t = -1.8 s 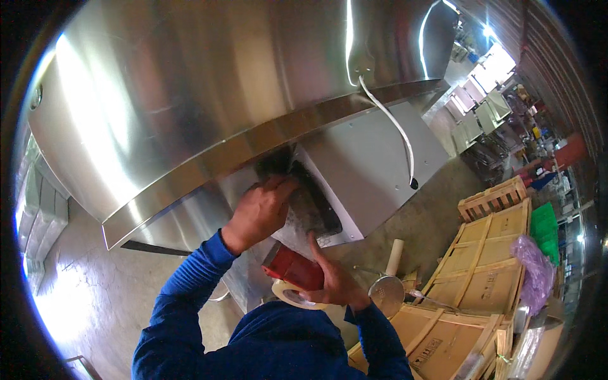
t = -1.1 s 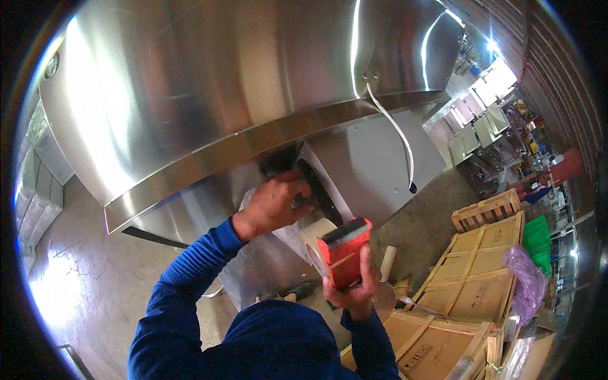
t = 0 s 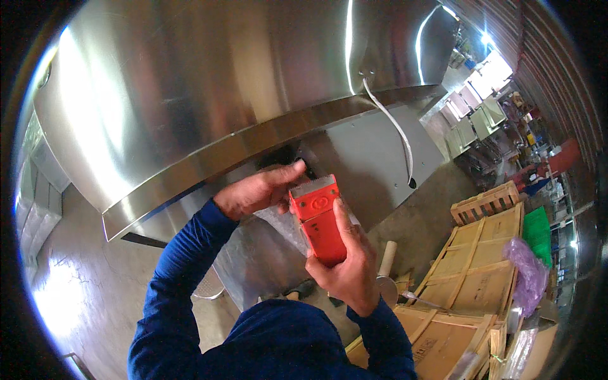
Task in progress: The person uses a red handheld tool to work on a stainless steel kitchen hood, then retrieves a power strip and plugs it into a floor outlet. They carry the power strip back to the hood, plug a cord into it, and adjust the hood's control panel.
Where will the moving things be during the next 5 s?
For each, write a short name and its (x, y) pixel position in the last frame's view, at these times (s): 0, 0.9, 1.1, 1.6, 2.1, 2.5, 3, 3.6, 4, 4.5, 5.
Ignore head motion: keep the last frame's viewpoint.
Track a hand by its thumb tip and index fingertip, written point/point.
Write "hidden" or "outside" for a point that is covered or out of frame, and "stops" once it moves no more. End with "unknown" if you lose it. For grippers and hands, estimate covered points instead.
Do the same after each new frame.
red packing tape dispenser: (320, 220) (330, 224) (335, 243) (333, 251) (332, 269) (325, 269) (319, 257) (346, 303) (332, 301) (345, 316) (343, 320)
left hand: (305, 171)/(311, 190) (308, 179)/(309, 181) (309, 184)/(306, 186) (308, 189)/(306, 182) (304, 187)/(303, 178) (306, 192)/(302, 185) (295, 248)/(317, 235) (323, 270)/(320, 270) (323, 269)/(323, 267) (338, 298)/(335, 299) (339, 314)/(339, 314)
right hand: (316, 252)/(342, 198) (333, 262)/(339, 213) (337, 278)/(344, 229) (329, 284)/(341, 235) (326, 294)/(339, 256) (319, 292)/(335, 260) (298, 270)/(308, 249) (337, 322)/(357, 292) (330, 323)/(340, 297) (342, 337)/(359, 312) (363, 335)/(353, 311)

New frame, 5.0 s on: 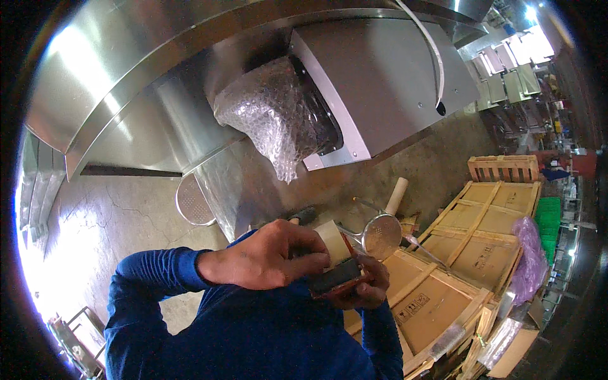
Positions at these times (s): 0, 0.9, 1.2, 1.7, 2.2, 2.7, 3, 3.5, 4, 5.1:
red packing tape dispenser: (334, 266) (359, 236) (389, 285) (362, 280) (350, 234) (340, 188) (337, 191) (336, 187) (322, 203) (314, 249)
left hand: (325, 266)/(326, 264) (360, 292)/(376, 285) (333, 244)/(337, 239) (363, 261)/(362, 250) (273, 79)/(279, 72) (261, 68)/(266, 62) (271, 62)/(268, 61) (289, 91)/(291, 75) (303, 108)/(308, 83) (296, 185)/(315, 178)
right hand: (354, 291)/(348, 257) (343, 265)/(363, 233) (358, 295)/(391, 286) (338, 295)/(365, 272) (325, 243)/(348, 193) (314, 207)/(336, 151) (315, 208)/(337, 152) (314, 212)/(336, 155) (316, 229)/(334, 191) (302, 248)/(318, 237)

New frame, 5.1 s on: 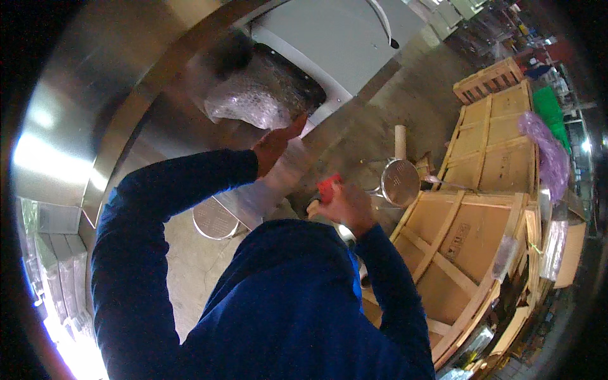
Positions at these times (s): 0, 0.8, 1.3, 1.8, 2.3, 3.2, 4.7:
red packing tape dispenser: (329, 192) (349, 186) (478, 211) (478, 345) (471, 368) hidden hidden
white and yellow power socket box: hidden hidden hidden hidden hidden outside (239, 377)
left hand: (291, 146)/(305, 133) (282, 108)/(293, 83) (287, 93)/(298, 79) (397, 111)/(406, 95) (416, 156)/(429, 135) outside (242, 379)/(242, 379)
right hand: (321, 205)/(333, 190) (337, 208)/(349, 185) (437, 224)/(465, 212) (468, 342)/(480, 347) (450, 330)/(466, 330) outside (235, 376)/(234, 377)

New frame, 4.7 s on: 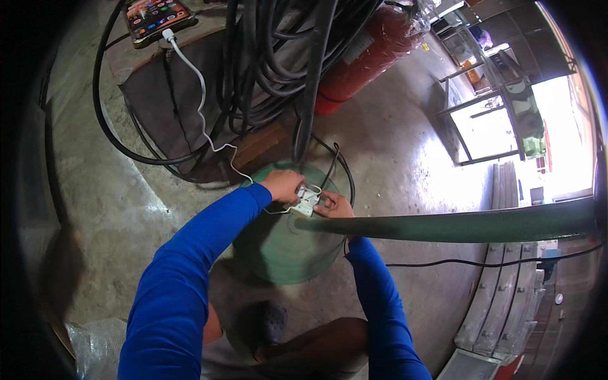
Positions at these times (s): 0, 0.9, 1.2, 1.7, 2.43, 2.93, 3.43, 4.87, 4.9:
white and yellow power socket box: (306, 203) (302, 199) (302, 199) (302, 194) (290, 190) (186, 281) hidden hidden hidden
white phone charger: (300, 190) (244, 158) (243, 146) (243, 146) (243, 146) (243, 146) (243, 146) hidden hidden
white fan plug with thin black cord: (319, 200) (317, 199) (317, 198) (322, 188) (362, 178) (349, 202) (349, 202) hidden hidden
coiled black extension cable: (275, 62) (275, 62) (275, 62) (275, 62) (275, 62) (275, 62) (354, 26) (337, 27) (335, 26)
left hand: (296, 200)/(301, 184) (265, 176)/(267, 160) (287, 199)/(283, 172) (290, 213)/(289, 170) (279, 207)/(281, 168) (202, 315)/(190, 253) unknown
right hand: (316, 208)/(322, 195) (316, 203)/(325, 200) (314, 204)/(321, 194) (319, 194)/(321, 187) (366, 178)/(366, 178) (340, 241)/(336, 245) (294, 233)/(284, 253) (350, 10)/(355, 30) (347, 7)/(352, 27)

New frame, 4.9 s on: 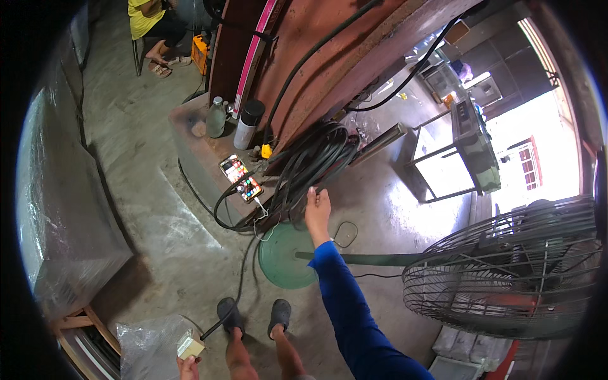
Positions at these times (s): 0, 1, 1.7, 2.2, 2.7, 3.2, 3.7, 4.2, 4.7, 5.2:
white and yellow power socket box: (190, 347) (209, 339) outside outside hidden hidden hidden hidden hidden hidden
coiled black extension cable: (313, 164) (314, 165) (308, 156) hidden hidden hidden hidden hidden hidden (301, 171)
left hand: (192, 358)/(183, 345) (210, 355)/(195, 336) outside outside unknown
right hand: (312, 190)/(315, 192) (408, 167)/(399, 166) (289, 292)/(288, 295) outside outside unknown

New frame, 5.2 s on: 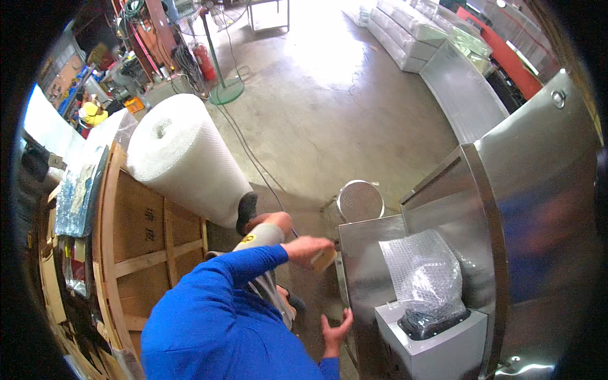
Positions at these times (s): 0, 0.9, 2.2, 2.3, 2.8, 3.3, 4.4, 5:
white and yellow power socket box: (324, 257) (253, 91) (262, 38) (263, 39) (243, 50) (217, 66) (197, 81) (198, 88)
coiled black extension cable: (187, 65) (187, 65) (187, 65) (187, 65) (186, 63) (189, 69) (190, 78) (185, 75)
left hand: (312, 267)/(332, 247) (244, 95)/(254, 69) (181, 68)/(184, 70) (184, 66)/(186, 68) (188, 55)/(186, 57) (190, 55)/(189, 55) (184, 60)/(184, 61) (178, 49)/(177, 51)
right hand: (320, 316)/(348, 308) (249, 118)/(272, 82) (256, 43)/(271, 30) (257, 44)/(272, 32) (236, 53)/(252, 46) (211, 68)/(222, 67) (195, 79)/(201, 81) (196, 85)/(203, 92)

